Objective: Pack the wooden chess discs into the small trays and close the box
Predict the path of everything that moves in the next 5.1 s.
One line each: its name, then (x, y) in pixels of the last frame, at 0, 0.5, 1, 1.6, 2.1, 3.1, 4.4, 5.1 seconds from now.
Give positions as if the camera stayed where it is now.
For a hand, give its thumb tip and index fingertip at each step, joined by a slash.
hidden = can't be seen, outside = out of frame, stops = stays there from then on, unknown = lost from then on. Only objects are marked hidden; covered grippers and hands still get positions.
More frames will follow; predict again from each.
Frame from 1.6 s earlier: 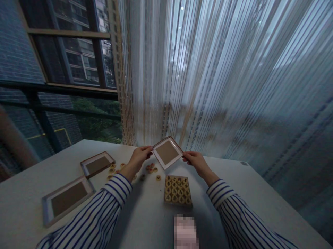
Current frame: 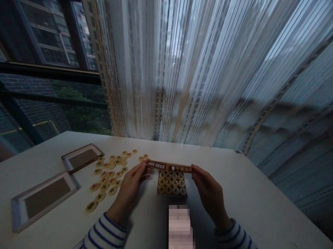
square box lid with printed Chinese chess cover: (170, 167) (168, 171) (168, 174) (169, 174) (172, 174) (176, 203) (167, 166) (177, 168)
left hand: (147, 164)/(148, 160) (147, 165)/(149, 164) (146, 168)/(147, 167) (147, 169)/(147, 166) (152, 169)/(152, 167) (161, 181)/(162, 174) (148, 166)/(149, 164) (160, 177)/(157, 166)
right hand: (193, 177)/(192, 168) (193, 178)/(189, 170) (192, 180)/(188, 171) (191, 175)/(187, 171) (195, 173)/(191, 170) (192, 177)/(187, 175) (187, 175)/(186, 168) (192, 173)/(191, 165)

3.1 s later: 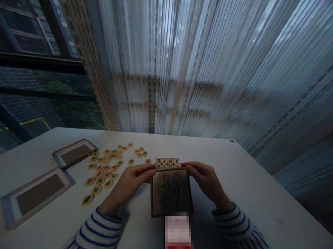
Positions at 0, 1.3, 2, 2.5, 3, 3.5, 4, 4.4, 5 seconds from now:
square box lid with printed Chinese chess cover: (171, 192) (162, 158) (172, 159) (170, 162) (170, 163) (170, 165) (170, 167) (169, 168) (168, 169)
left hand: (156, 172)/(157, 166) (142, 158)/(144, 157) (154, 169)/(152, 158) (156, 180)/(153, 159) (157, 179)/(155, 158) (157, 181)/(156, 161) (158, 182)/(158, 163) (159, 184)/(159, 165) (159, 185)/(160, 168)
right hand: (186, 166)/(182, 166) (181, 165)/(181, 159) (186, 163)/(186, 156) (184, 171)/(184, 154) (179, 183)/(184, 154) (180, 184)/(184, 157) (179, 185)/(179, 161) (179, 186)/(176, 164) (179, 186)/(174, 167)

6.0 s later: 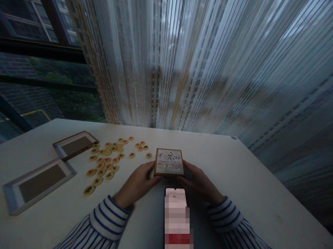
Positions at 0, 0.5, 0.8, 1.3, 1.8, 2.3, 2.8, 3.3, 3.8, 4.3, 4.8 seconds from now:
left hand: (160, 177)/(163, 161) (161, 177)/(162, 160) (161, 178)/(163, 160) (161, 179)/(163, 161) (161, 178)/(162, 164) (161, 177)/(161, 162) (160, 178)/(160, 162) (160, 166)/(161, 154) (167, 165)/(166, 153) stops
right hand: (179, 179)/(174, 161) (179, 178)/(174, 163) (179, 179)/(175, 163) (179, 180)/(176, 165) (179, 181)/(177, 166) (178, 177)/(176, 165) (178, 178)/(177, 167) (178, 171)/(178, 157) (175, 164)/(174, 153) (175, 166)/(173, 155) (174, 167)/(172, 155)

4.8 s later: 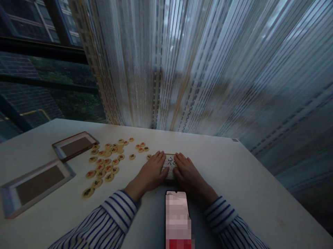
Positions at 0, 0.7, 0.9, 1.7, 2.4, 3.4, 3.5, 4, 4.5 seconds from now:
left hand: (168, 168)/(166, 156) (160, 165)/(162, 160) (157, 166)/(159, 164) (157, 163)/(159, 161) (160, 162)/(157, 158) (160, 163)/(157, 158) (160, 163)/(158, 157) (161, 163)/(159, 156) (162, 162)/(165, 158)
right hand: (175, 170)/(172, 157) (181, 168)/(177, 162) (182, 169)/(178, 164) (181, 169)/(178, 165) (182, 169)/(179, 166) (183, 168)/(179, 165) (183, 167)/(180, 164) (186, 162)/(182, 161) (186, 161)/(183, 160)

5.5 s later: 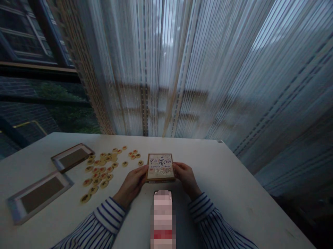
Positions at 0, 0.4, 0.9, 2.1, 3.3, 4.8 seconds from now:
square box lid with printed Chinese chess cover: (160, 167) (163, 165) (176, 162) (203, 158) stops
right hand: (172, 164)/(170, 164) (176, 161)/(174, 163) (189, 157)/(186, 160) (215, 156)/(215, 157) (215, 157)/(213, 158) (211, 165)/(212, 159)

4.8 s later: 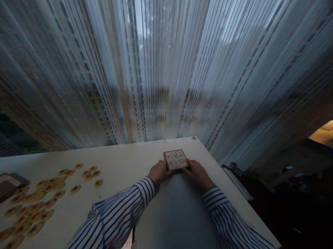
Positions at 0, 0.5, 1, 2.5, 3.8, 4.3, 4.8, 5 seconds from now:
right hand: (182, 168)/(184, 160) (182, 169)/(185, 160) (184, 169)/(187, 159) (126, 231)/(118, 230) (89, 225)/(93, 211) (46, 237)/(47, 228) outside outside

